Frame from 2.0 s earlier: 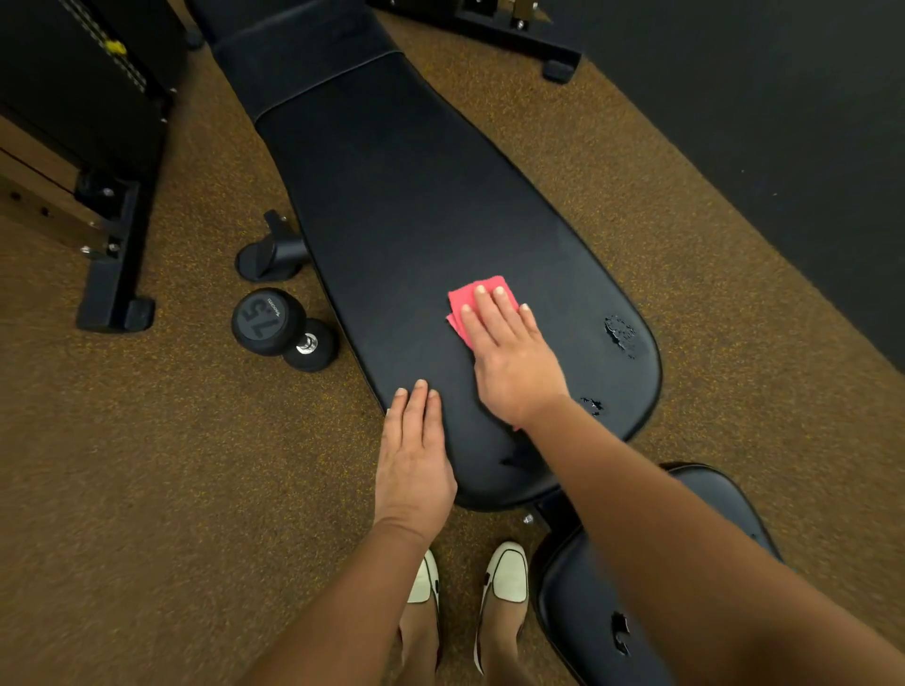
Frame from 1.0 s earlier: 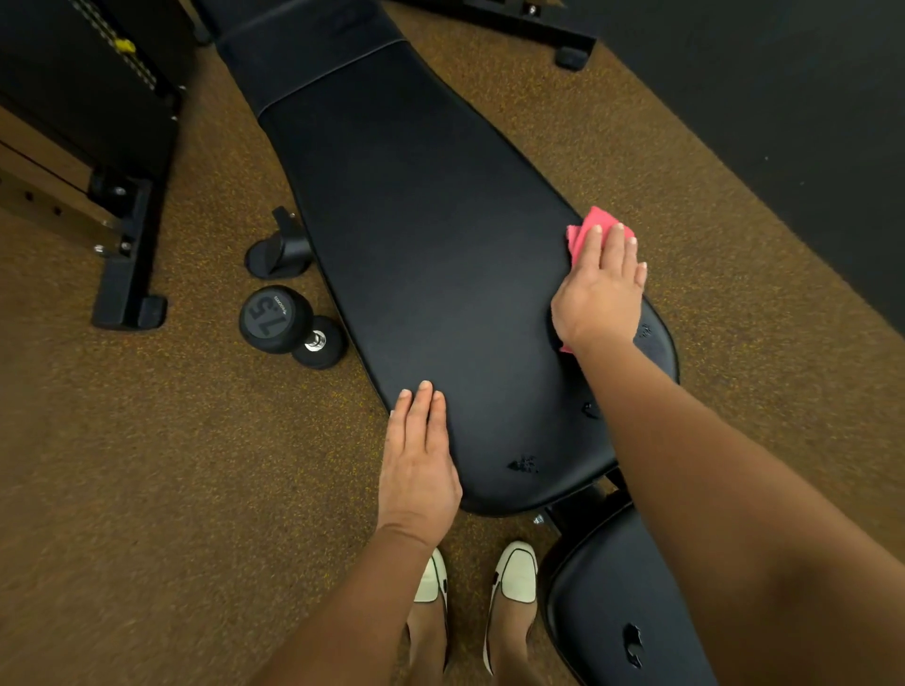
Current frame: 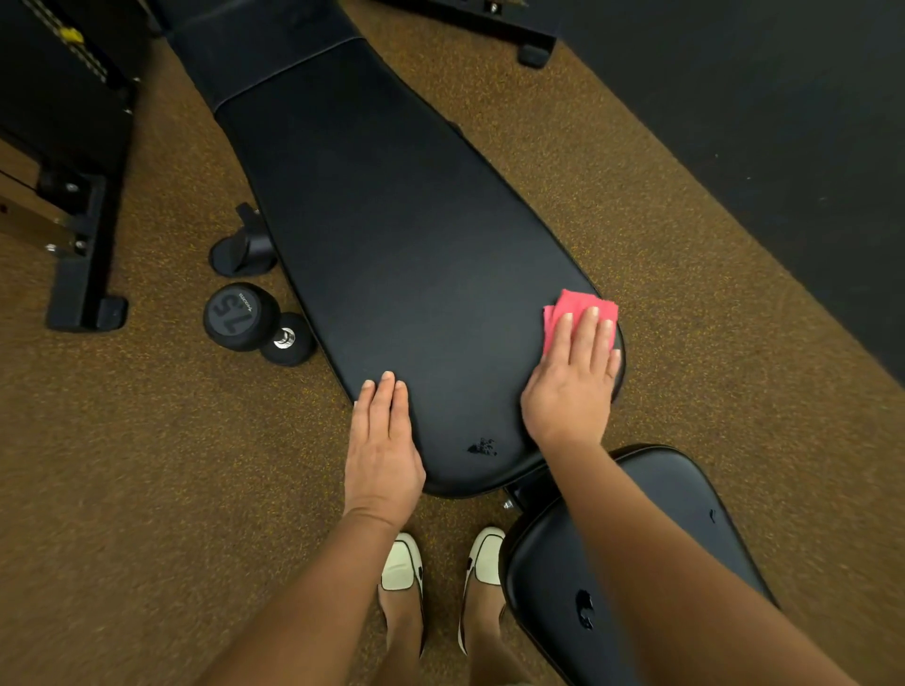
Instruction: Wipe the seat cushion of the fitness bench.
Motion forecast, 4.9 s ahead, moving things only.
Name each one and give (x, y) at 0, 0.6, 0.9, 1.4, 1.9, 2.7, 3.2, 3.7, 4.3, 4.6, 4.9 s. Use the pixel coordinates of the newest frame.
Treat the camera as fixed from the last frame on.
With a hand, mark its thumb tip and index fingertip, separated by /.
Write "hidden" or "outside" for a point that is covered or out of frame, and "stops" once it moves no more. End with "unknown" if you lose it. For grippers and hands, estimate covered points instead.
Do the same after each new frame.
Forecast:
pink towel: (577, 318) (538, 336) (557, 337) (487, 376) (448, 387) (438, 395) (428, 391) (412, 389) (418, 393) (426, 413) (413, 408)
left hand: (398, 434)/(392, 391) (399, 441)/(393, 390) (401, 441)/(394, 388) (398, 435)/(394, 389) (402, 433)/(396, 388) (409, 445)/(392, 389) (402, 447)/(378, 394) (399, 443)/(374, 390) (473, 442)/(445, 386) (460, 440)/(422, 380) (443, 427)/(411, 360)
right hand: (548, 362)/(569, 321) (518, 389)/(534, 341) (550, 386)/(564, 337) (505, 425)/(494, 373) (460, 437)/(457, 384) (449, 447)/(447, 392) (436, 444)/(432, 389) (410, 445)/(411, 390) (487, 462)/(491, 419) (574, 547)/(611, 510) (575, 549)/(617, 515)

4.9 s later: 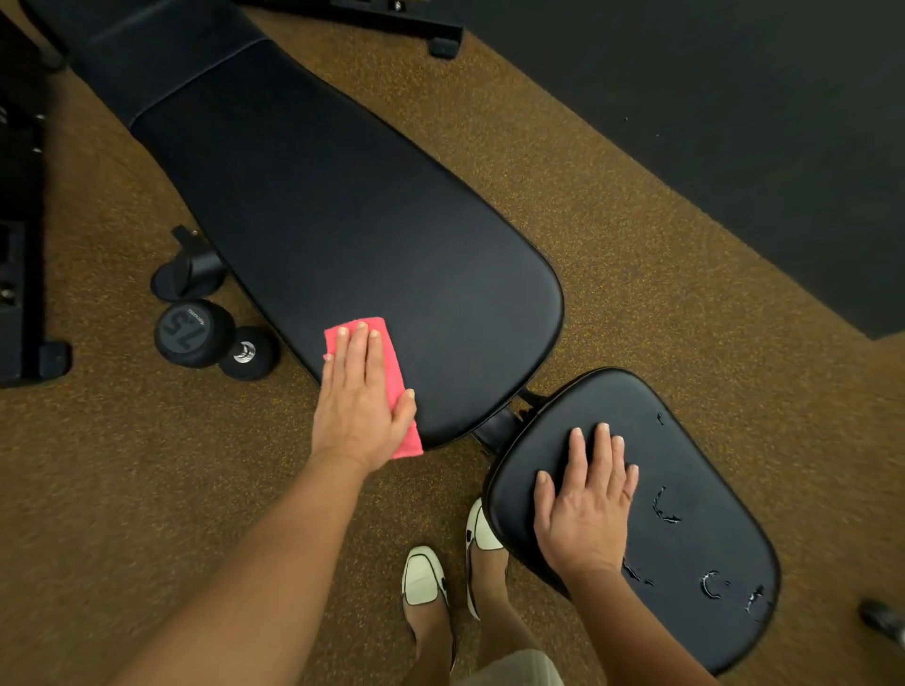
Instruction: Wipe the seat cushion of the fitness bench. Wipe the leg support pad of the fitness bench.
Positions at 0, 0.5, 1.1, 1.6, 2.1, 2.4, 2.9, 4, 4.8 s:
pink towel: (376, 373) (379, 373) (379, 370) (372, 373) (421, 385) (436, 388) (573, 447) (607, 429) (618, 414)
left hand: (408, 387)/(366, 330) (413, 392)/(375, 334) (411, 381)/(376, 337) (403, 389)/(361, 340) (456, 406)/(420, 365) (444, 409)/(446, 379) (589, 474)/(583, 428) (546, 474)/(538, 430) (538, 485)/(538, 437)
right hand: (546, 473)/(579, 437) (546, 470)/(582, 429) (543, 465)/(582, 429) (542, 466)/(583, 430) (542, 467)/(581, 430) (543, 468)/(579, 430) (607, 461)/(606, 430) (565, 461)/(573, 412) (599, 433)/(620, 384)

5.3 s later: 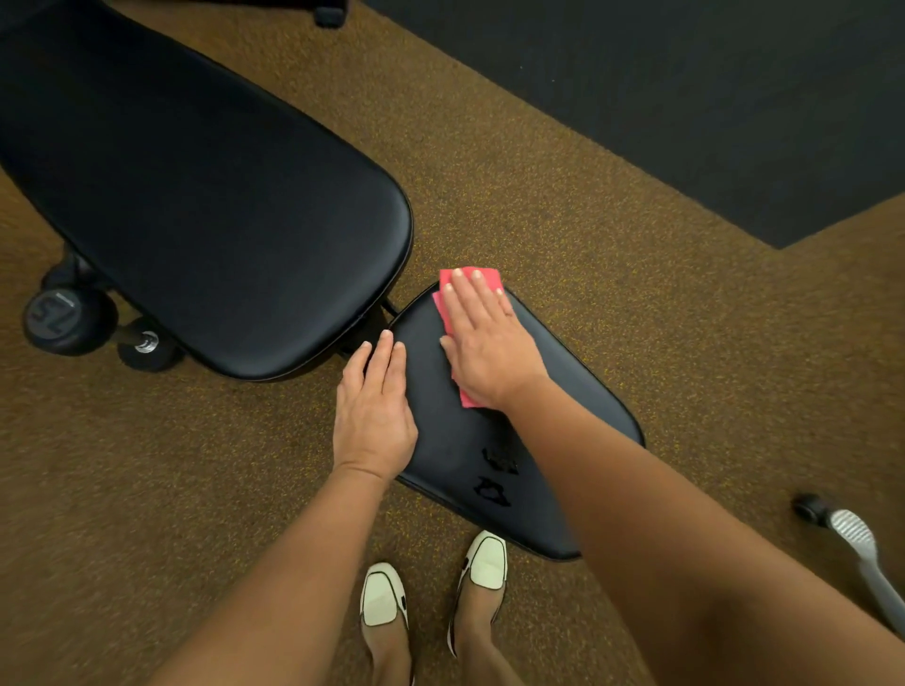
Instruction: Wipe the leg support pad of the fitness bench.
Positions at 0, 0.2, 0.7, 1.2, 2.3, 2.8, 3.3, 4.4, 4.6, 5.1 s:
pink towel: (468, 308) (516, 328) (539, 354) (537, 377) (544, 388) (554, 404) (563, 413) (618, 449) (592, 460) (595, 479)
left hand: (395, 397)/(393, 348) (393, 396)/(392, 350) (394, 393)/(392, 347) (433, 404)/(400, 348) stops
right hand: (446, 332)/(453, 280) (475, 341)/(521, 303) (490, 369)/(535, 335) (489, 392)/(534, 352) (503, 407)/(539, 359) (506, 419)/(549, 373) (523, 425)/(573, 385) (575, 450)/(638, 434) (540, 469)/(599, 439) (530, 482)/(592, 457)

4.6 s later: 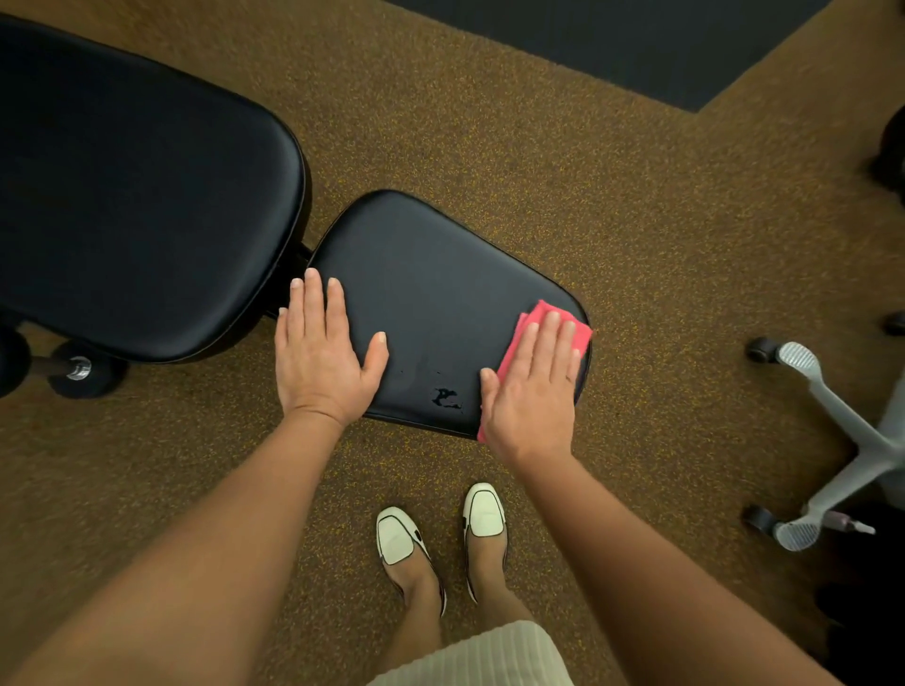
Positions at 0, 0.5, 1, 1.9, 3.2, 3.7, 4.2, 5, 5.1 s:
pink towel: (540, 342) (547, 359) (496, 355) (435, 312) (397, 332) (385, 323) (332, 329) (332, 315) (328, 313)
left hand: (375, 331)/(325, 282) (374, 331)/(325, 283) (375, 333)/(325, 283) (355, 326)/(323, 283) (383, 323)/(360, 275) (409, 357)/(384, 306) (374, 359)/(334, 316) (367, 342)/(328, 286) (377, 334)/(327, 287)
right hand: (493, 364)/(543, 322) (487, 380)/(540, 341) (443, 401)/(484, 346) (389, 359)/(423, 301) (415, 325)/(415, 283) (437, 360)/(440, 322) (421, 374)/(428, 337) stops

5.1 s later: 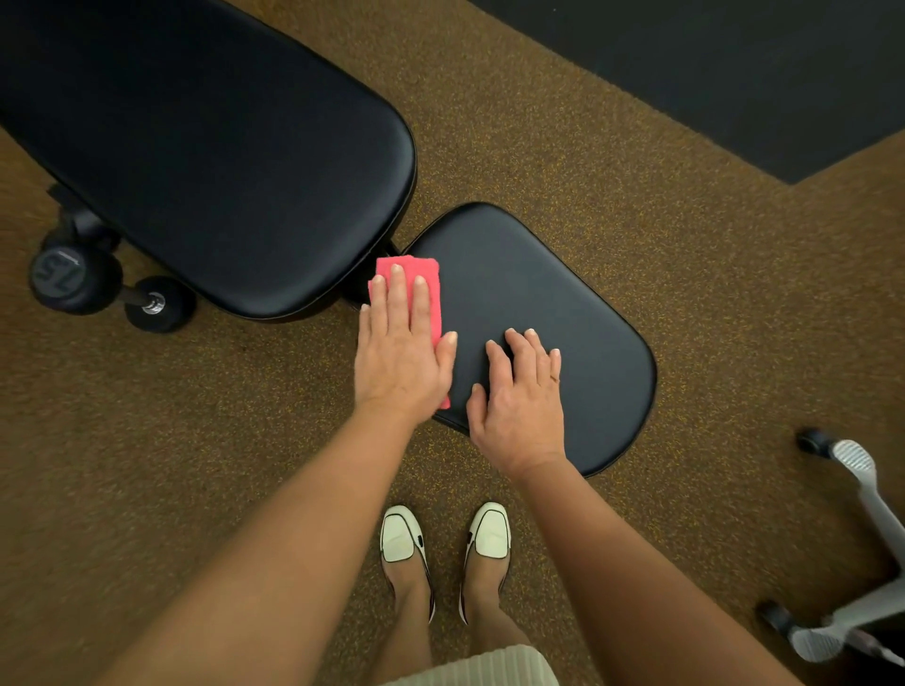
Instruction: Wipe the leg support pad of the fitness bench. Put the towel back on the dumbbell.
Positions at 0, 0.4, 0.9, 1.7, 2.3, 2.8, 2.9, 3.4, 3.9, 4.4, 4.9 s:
pink towel: (410, 307) (426, 315) (418, 298) (439, 321) (442, 340) (478, 357) (488, 354) (441, 316) (182, 221) outside outside
left hand: (451, 337)/(414, 282) (444, 352)/(430, 289) (441, 326)/(420, 269) (450, 365)/(445, 306) (460, 385)/(455, 334) (478, 381)/(490, 353) (482, 373)/(495, 348) (443, 319)/(445, 274) (117, 153)/(103, 135) outside unknown
right hand: (480, 383)/(498, 349) (482, 384)/(498, 349) (483, 385)/(500, 338) (481, 388)/(502, 344) (481, 386)/(501, 344) (492, 373)/(496, 331) (490, 366)/(488, 322) (429, 242)/(414, 234) (99, 103)/(66, 63) outside outside

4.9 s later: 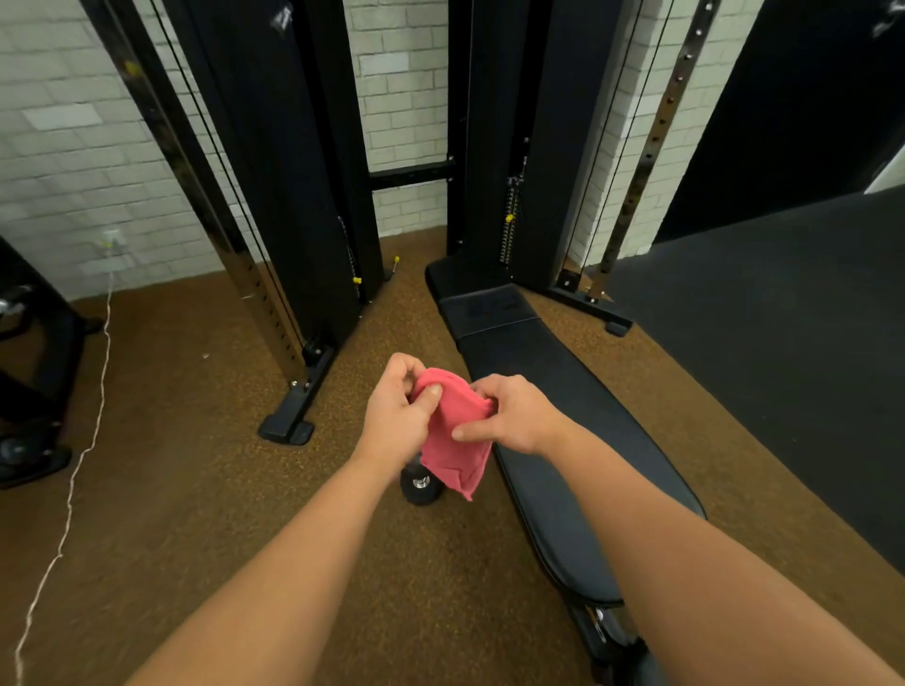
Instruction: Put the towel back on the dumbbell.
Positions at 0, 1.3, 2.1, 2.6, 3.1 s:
pink towel: (454, 431) (401, 337) (397, 380) (403, 409) (412, 440)
left hand: (435, 387)/(428, 385) (377, 313)/(382, 313) (374, 378)/(384, 371) (384, 418)/(387, 413) (396, 466)/(402, 464)
right hand: (451, 434)/(464, 416) (416, 330)/(423, 323) (421, 375)/(413, 371) (430, 409)/(417, 409) (436, 448)/(431, 454)

